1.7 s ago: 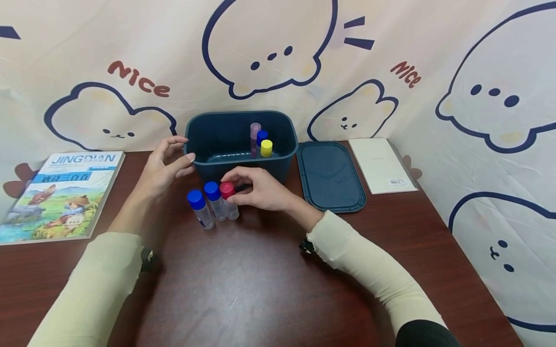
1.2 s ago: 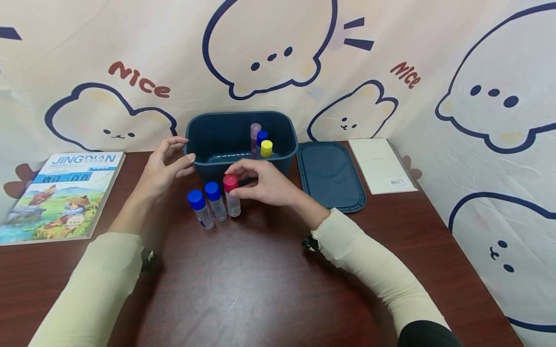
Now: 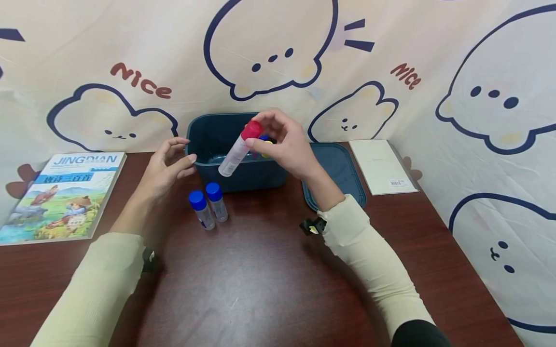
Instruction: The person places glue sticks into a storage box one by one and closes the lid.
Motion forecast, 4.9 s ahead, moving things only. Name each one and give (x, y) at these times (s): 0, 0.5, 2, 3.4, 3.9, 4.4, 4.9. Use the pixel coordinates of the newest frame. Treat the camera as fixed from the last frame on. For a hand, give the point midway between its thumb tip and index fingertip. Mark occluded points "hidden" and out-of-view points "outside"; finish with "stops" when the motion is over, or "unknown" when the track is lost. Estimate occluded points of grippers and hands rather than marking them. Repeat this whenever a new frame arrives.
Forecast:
red-capped glue stick: (240, 148) (235, 137) (219, 135) (218, 145) stops
right hand: (246, 131) (240, 121) (210, 119) (208, 136) (209, 135) (208, 133) (207, 130)

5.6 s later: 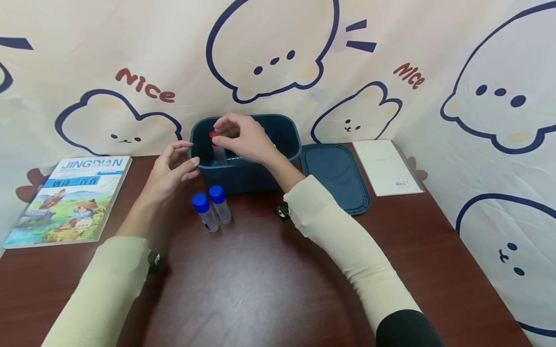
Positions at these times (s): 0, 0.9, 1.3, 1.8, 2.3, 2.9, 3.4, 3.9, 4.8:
blue-capped glue stick: (221, 205) (221, 205) (221, 205) (220, 205) (220, 205) (222, 195) (222, 179) (219, 165) (222, 143)
right hand: (207, 132) (211, 161) (208, 179) (207, 193) (208, 195) (210, 183) (218, 164) (224, 147) (229, 126)

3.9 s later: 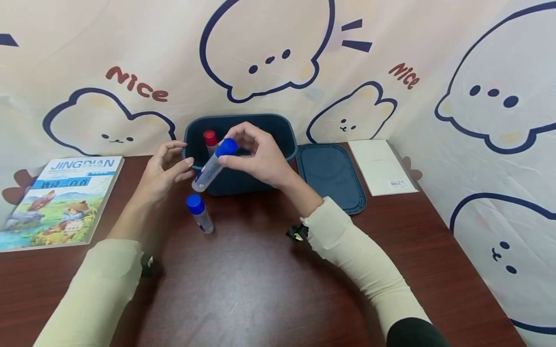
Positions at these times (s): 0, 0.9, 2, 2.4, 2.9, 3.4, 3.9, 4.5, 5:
blue-capped glue stick: (214, 166) (216, 143) (221, 144) (221, 143) (224, 146) stops
right hand: (219, 148) (224, 126) (208, 131) (209, 132) (212, 136) (216, 138) (214, 135) (215, 132) (212, 130)

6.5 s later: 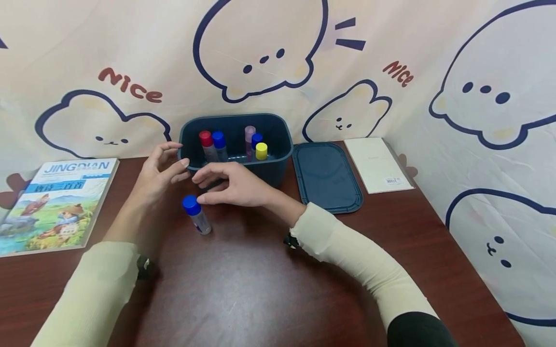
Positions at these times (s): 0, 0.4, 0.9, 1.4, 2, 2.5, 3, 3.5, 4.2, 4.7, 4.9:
blue-capped glue stick: (196, 215) (196, 215) (197, 214) (200, 206) (205, 181) (214, 155) (221, 143) (223, 148) (216, 151) stops
right hand: (192, 188) (184, 206) (180, 206) (186, 194) (203, 165) (221, 137) (227, 127) (217, 134) (205, 141) (205, 147) (207, 150)

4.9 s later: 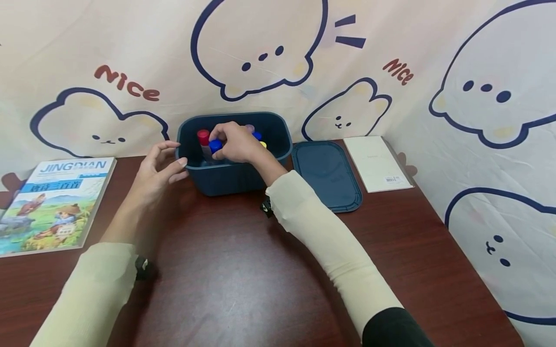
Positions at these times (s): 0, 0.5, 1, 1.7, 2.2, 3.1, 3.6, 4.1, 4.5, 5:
right hand: (205, 149) (206, 150) (206, 146) (211, 136) (243, 125) (302, 130) (327, 145) (342, 155) (347, 162) (345, 169)

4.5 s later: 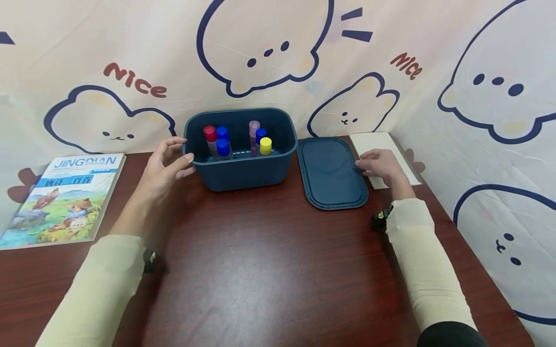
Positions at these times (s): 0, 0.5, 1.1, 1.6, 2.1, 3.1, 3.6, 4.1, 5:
dark teal storage box lid: (333, 173) (332, 174) (333, 172) (342, 161) (337, 153) (324, 110) (302, 108) (297, 110) (301, 108)
left hand: (184, 147) (185, 146) (184, 147) (174, 139) (190, 136) (234, 135) (249, 129) stops
right hand: (353, 159) (351, 165) (353, 161) (366, 155) (365, 141) (357, 111) (336, 108) (332, 110) (339, 67)

